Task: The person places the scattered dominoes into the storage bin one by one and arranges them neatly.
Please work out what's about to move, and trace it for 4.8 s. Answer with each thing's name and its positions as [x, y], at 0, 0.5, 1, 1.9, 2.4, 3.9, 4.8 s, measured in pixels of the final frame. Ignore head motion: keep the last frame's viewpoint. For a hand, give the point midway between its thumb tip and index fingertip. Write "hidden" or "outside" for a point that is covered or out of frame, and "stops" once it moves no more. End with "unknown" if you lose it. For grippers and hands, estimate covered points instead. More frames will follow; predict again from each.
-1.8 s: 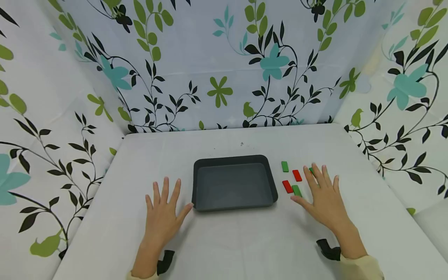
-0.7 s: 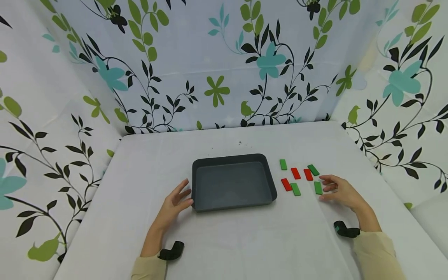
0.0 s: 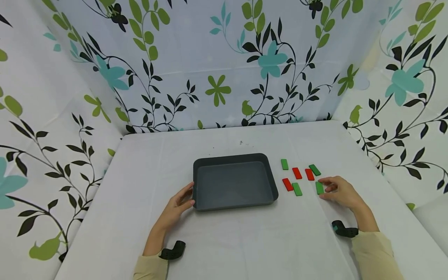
light green domino: [319, 187] [319, 179] [303, 165] [234, 164] [208, 170] [200, 184] [200, 184]
right hand: [315, 189] [314, 179] [298, 165] [230, 164] [203, 172] [203, 180] [306, 156]

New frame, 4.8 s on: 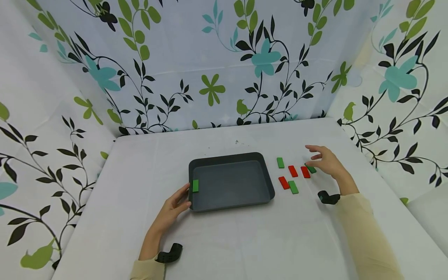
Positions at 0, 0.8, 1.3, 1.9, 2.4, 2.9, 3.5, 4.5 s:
dark green domino: [311, 169] [311, 167] [311, 167] [315, 160] [302, 154] [268, 156] [222, 170] [201, 183]
right hand: [301, 155] [306, 167] [308, 168] [311, 161] [299, 153] [265, 156] [220, 170] [198, 184]

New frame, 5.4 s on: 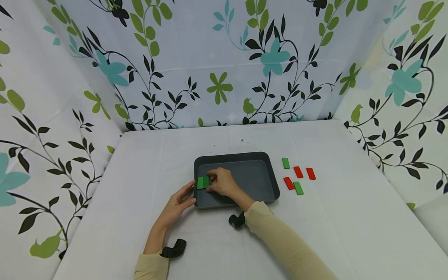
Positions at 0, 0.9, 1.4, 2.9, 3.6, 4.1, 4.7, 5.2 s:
red domino: [311, 173] [311, 173] [311, 173] [312, 172] [310, 157] [289, 153] [251, 162] [222, 175]
right hand: [204, 181] [283, 151] [308, 160] [307, 172] [305, 157] [285, 153] [247, 163] [218, 175]

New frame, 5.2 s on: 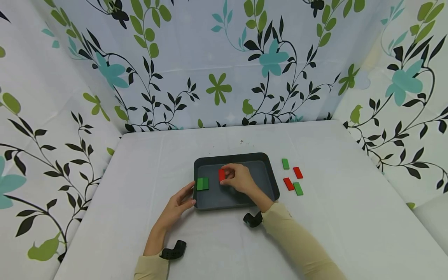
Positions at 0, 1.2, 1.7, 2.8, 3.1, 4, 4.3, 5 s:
red domino: [222, 175] [211, 183] stops
red domino: [298, 173] [298, 173] [298, 173] [298, 173] [298, 173] [298, 172] [298, 171] [295, 159]
right hand: [218, 175] [208, 182] [208, 182] [293, 159] [294, 168] [294, 173] [294, 171] [291, 159]

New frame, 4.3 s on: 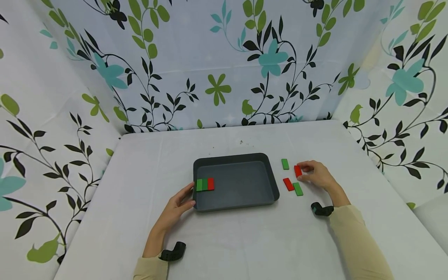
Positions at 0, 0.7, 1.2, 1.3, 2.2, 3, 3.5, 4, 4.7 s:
red domino: [298, 171] [295, 160] [274, 158] [267, 160] [222, 176] [217, 182] stops
right hand: [294, 171] [291, 159] [269, 159] [263, 160] [218, 176] [213, 182] [212, 183] [212, 183] [257, 170]

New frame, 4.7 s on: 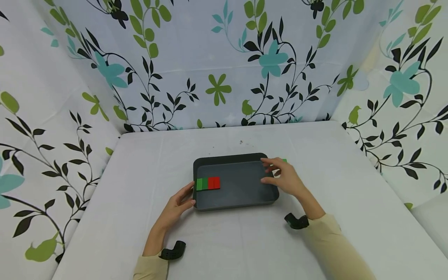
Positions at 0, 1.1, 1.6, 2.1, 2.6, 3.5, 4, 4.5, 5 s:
light green domino: [297, 189] [297, 189] [298, 188] [298, 172] [281, 161] [236, 168] [225, 177] [222, 181] [222, 181]
right hand: [257, 170] [293, 188] [293, 187] [293, 172] [277, 161] [232, 169] [222, 177] [219, 181] [218, 182]

